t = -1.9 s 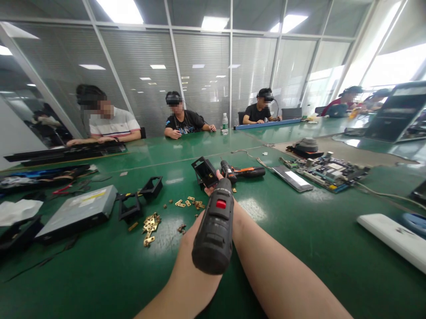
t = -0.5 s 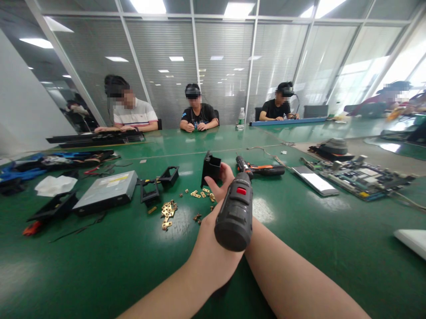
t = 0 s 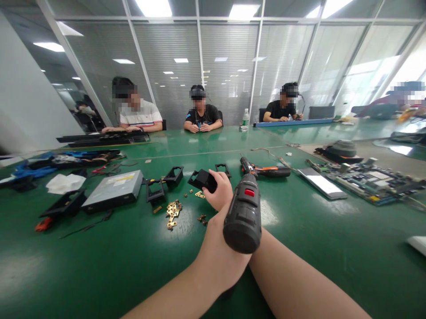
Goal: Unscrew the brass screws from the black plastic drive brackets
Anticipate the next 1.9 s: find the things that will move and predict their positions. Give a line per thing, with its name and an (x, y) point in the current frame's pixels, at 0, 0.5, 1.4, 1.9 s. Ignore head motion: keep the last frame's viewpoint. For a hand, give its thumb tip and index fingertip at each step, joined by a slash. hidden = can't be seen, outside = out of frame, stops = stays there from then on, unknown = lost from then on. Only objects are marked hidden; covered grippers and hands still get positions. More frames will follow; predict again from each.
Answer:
left hand: (252, 230)/(256, 222) (252, 229)/(257, 221) (252, 230)/(253, 214) (250, 228)/(252, 211)
right hand: (205, 188)/(208, 171) (215, 186)/(209, 177) (213, 184)/(222, 168) (219, 177)/(224, 173)

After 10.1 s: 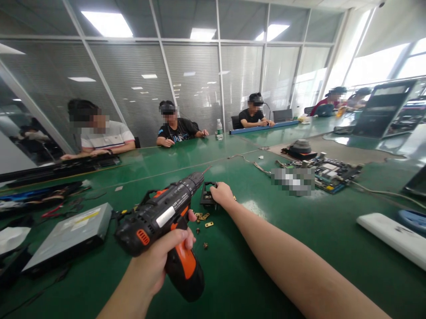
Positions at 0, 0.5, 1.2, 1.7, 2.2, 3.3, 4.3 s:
black and orange cordless drill: (163, 220) (185, 230) (192, 238) (195, 241) (202, 253) hidden hidden
black plastic bracket with brass screws: (208, 196) (224, 189) (248, 179) (247, 183) (247, 181) (247, 179) (238, 180)
left hand: (190, 229)/(195, 219) (213, 240)/(214, 236) (219, 250)/(216, 257) (220, 246)/(223, 230) (233, 276)/(226, 253) unknown

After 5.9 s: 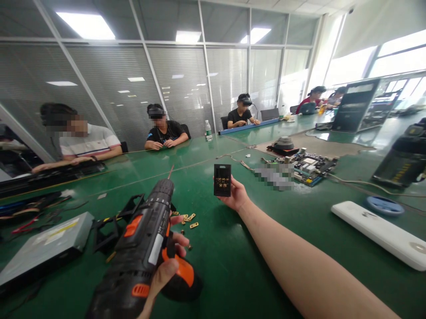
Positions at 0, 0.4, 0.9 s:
black and orange cordless drill: hidden (146, 253) (168, 254)

